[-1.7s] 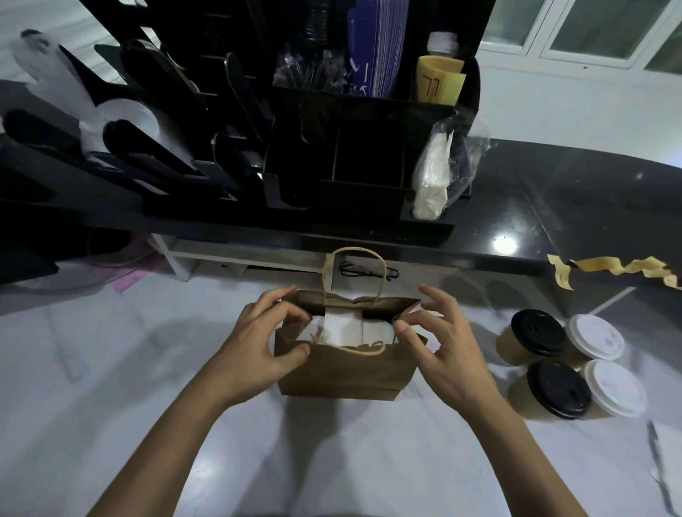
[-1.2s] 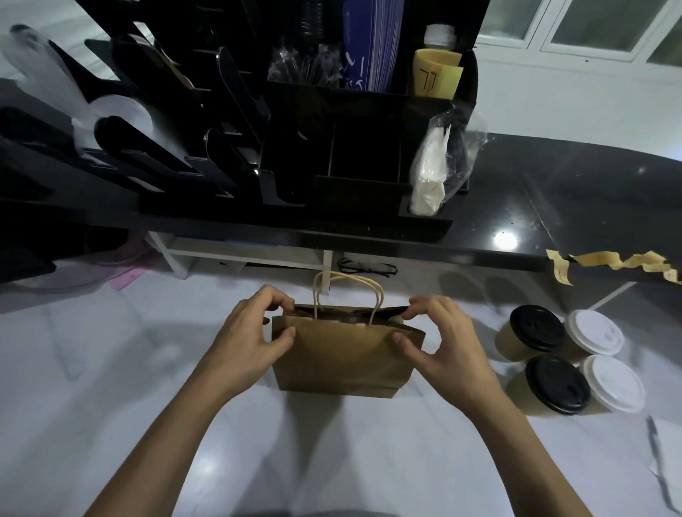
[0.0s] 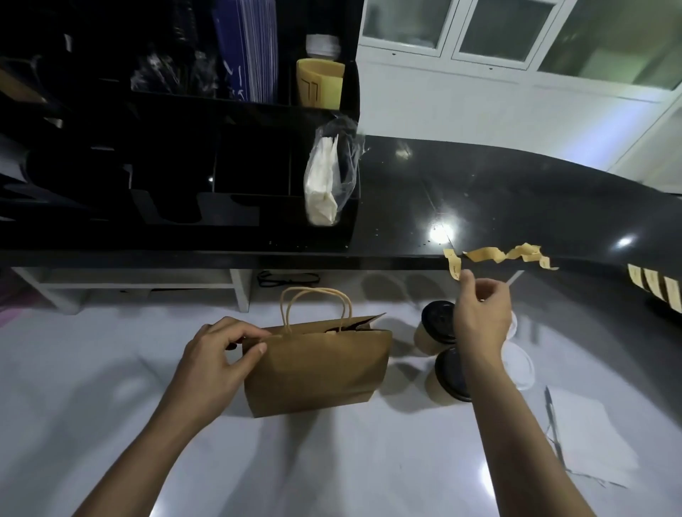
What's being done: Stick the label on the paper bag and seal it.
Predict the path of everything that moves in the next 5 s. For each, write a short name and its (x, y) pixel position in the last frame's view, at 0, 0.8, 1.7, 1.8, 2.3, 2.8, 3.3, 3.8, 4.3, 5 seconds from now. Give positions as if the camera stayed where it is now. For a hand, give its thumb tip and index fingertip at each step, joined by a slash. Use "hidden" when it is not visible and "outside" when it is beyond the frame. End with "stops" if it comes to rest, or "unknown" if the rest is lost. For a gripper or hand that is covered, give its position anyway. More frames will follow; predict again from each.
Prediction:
brown paper bag with handles: (317, 366) (317, 366) (309, 374) (307, 373) (317, 366) (315, 364) (313, 365) (312, 364) (304, 363) (292, 375)
yellow sticker label: (453, 263) (444, 256) (373, 316) (364, 324) (257, 338) (260, 351) (261, 358) (263, 356) (256, 357) (246, 358)
left hand: (262, 348)/(271, 341) (261, 350)/(269, 345) (257, 350)/(267, 343) (256, 351)/(266, 345) (258, 357)/(246, 349) (252, 359)/(260, 339) (253, 357)/(260, 345) (258, 352)/(261, 352) (254, 348)/(257, 341) (245, 351)/(248, 341)
right hand: (469, 272)/(469, 283) (451, 256)/(444, 261) (381, 341)/(371, 340) (372, 353)/(364, 351) (264, 357)/(257, 356) (262, 352)/(256, 361) (258, 355)/(253, 369) (256, 358)/(272, 403) (271, 364)/(278, 397) (357, 341)/(367, 319)

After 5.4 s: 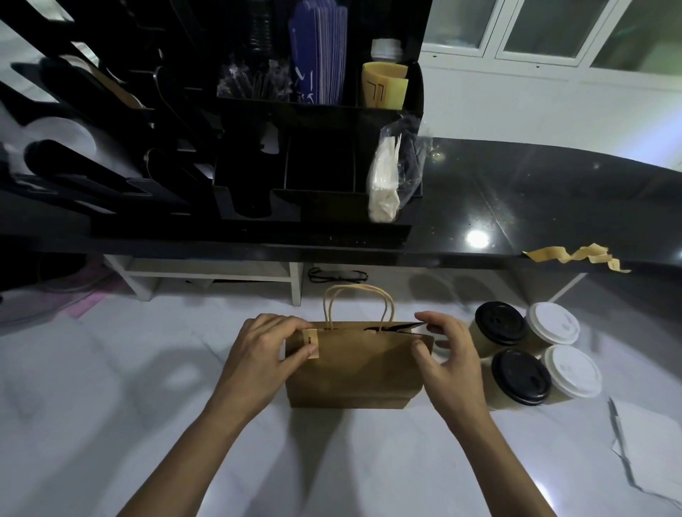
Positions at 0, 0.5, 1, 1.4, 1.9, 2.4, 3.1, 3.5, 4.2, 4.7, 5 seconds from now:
brown paper bag with handles: (357, 365) (370, 363) (372, 359) (365, 355) (367, 356) (366, 357) (365, 360) (364, 360) stops
yellow sticker label: (547, 254) (547, 254) (547, 254) (547, 254) (547, 254) (511, 260) (423, 318) (414, 325) (413, 336) (416, 338) (414, 341)
left hand: (313, 348)/(311, 329) (349, 345)/(351, 329) (395, 335)/(386, 280) (401, 335)/(396, 280) (397, 337)/(397, 299) (398, 336)/(397, 295) (399, 331)/(400, 321) (402, 332)/(402, 321) (405, 323)/(420, 321) (417, 325)/(418, 327) (419, 324)/(418, 327)
right hand: (416, 342)/(416, 318) (418, 339)/(418, 324) (418, 337)/(419, 324) (426, 321)/(427, 313) (544, 257)/(518, 261) (501, 262)/(501, 267) (433, 320)/(445, 320) (421, 326)/(448, 332) (413, 329)/(439, 335) (409, 341)/(424, 347) (406, 353)/(413, 356)

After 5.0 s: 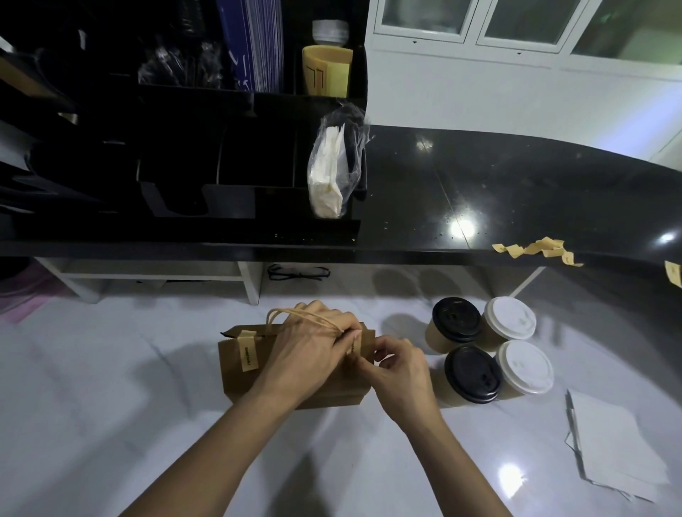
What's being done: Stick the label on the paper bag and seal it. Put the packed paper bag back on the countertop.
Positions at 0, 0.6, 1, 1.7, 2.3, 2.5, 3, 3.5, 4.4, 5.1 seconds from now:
yellow sticker label: (248, 351) (248, 351) (248, 351) (240, 354) (231, 356) (231, 355) (223, 355) (171, 378) stops
yellow sticker label: (356, 343) (353, 340) (346, 339) (329, 339) (325, 351) (324, 350) (327, 349) (313, 371) stops
left hand: (359, 326)/(359, 329) (355, 328)/(357, 328) (313, 343)/(326, 309) (245, 348)/(257, 337) (244, 347)/(255, 336) (245, 342)/(256, 335) (247, 345)/(255, 338) (239, 347)/(245, 322) (231, 385)/(225, 355) (245, 391)/(232, 342)
right hand: (350, 355)/(357, 359) (347, 352)/(353, 355) (348, 350)/(351, 348) (348, 348)/(359, 338) (380, 330)/(356, 328) (359, 341)/(346, 328) (358, 339)/(348, 329) (368, 349)/(359, 315) (370, 386)/(359, 367) (366, 401)/(391, 359)

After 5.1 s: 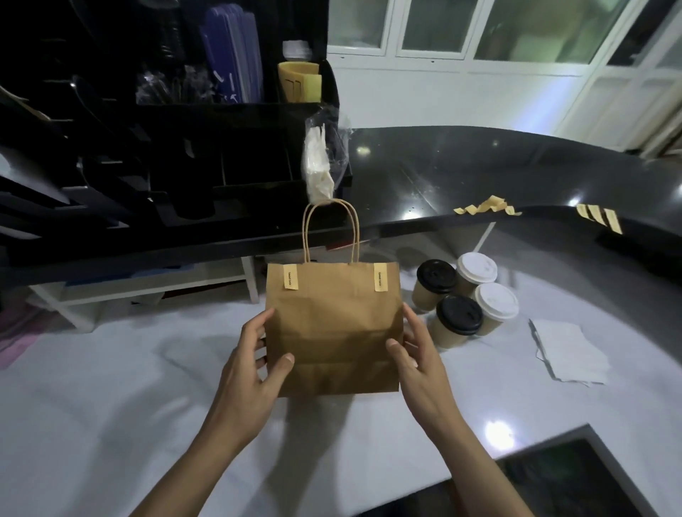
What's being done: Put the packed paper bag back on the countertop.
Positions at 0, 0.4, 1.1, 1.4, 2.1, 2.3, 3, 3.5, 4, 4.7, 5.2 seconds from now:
brown paper bag with handles: (334, 328) (369, 325) (515, 375) (624, 445) outside outside outside hidden hidden hidden hidden
left hand: (289, 352)/(272, 311) (328, 350)/(315, 302) (517, 417)/(525, 358) (667, 515)/outside outside outside unknown
right hand: (391, 338)/(403, 302) (431, 345)/(454, 309) (668, 465)/outside outside unknown

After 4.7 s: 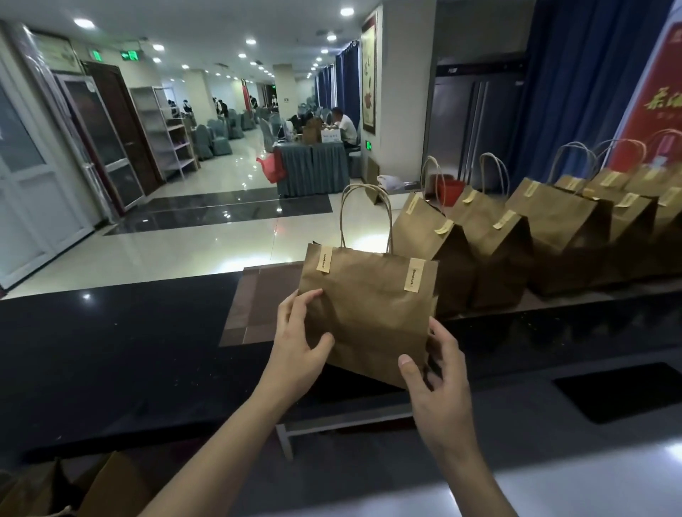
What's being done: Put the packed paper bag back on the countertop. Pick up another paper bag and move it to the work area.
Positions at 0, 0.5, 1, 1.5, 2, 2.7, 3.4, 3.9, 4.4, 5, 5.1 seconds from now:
brown paper bag with handles: (368, 312) (374, 294) (375, 282) (373, 272) (373, 268) (373, 268) (373, 268) hidden hidden hidden hidden
open brown paper bag with cup tray: (107, 488) (107, 488) (107, 488) (107, 488) (107, 488) (107, 488) (107, 488) (107, 488) outside outside outside
left hand: (333, 332)/(328, 291) (389, 338)/(363, 290) (374, 322)/(359, 278) (362, 304)/(355, 266) (353, 315)/(344, 276) (258, 398)/(249, 351) outside/(8, 516) outside outside outside outside
right hand: (403, 358)/(425, 319) (381, 350)/(391, 317) (383, 337)/(391, 303) (382, 314)/(395, 284) (381, 314)/(391, 285) (304, 355)/(306, 319) (127, 436)/(120, 395) (76, 481)/(54, 490) (85, 498)/(94, 497) outside outside

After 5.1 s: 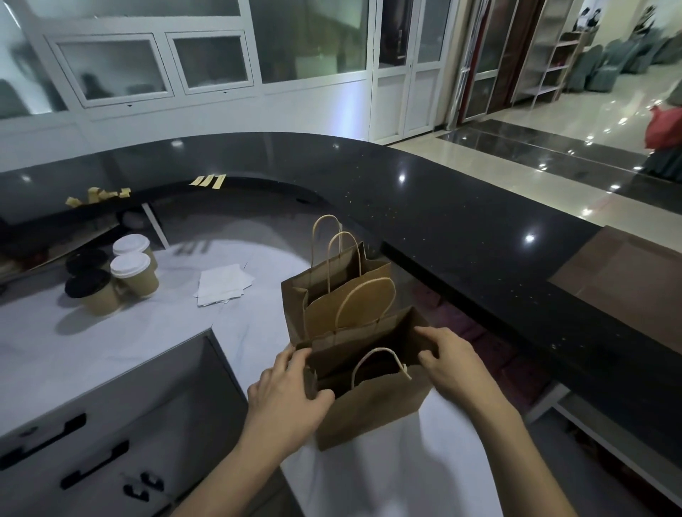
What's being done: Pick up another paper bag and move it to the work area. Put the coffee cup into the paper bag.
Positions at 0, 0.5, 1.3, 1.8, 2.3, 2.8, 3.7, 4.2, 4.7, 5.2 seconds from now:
open brown paper bag with cup tray: (369, 376) (358, 394) (188, 396) (35, 409) outside outside outside outside outside outside
left hand: (329, 383)/(312, 343) (312, 440)/(291, 358) (118, 451)/(91, 366) outside outside outside outside outside outside outside
right hand: (424, 346)/(416, 320) (416, 380)/(412, 331) (246, 379)/(243, 327) (101, 385)/(113, 332) outside outside outside outside outside (8, 274)/(6, 253)

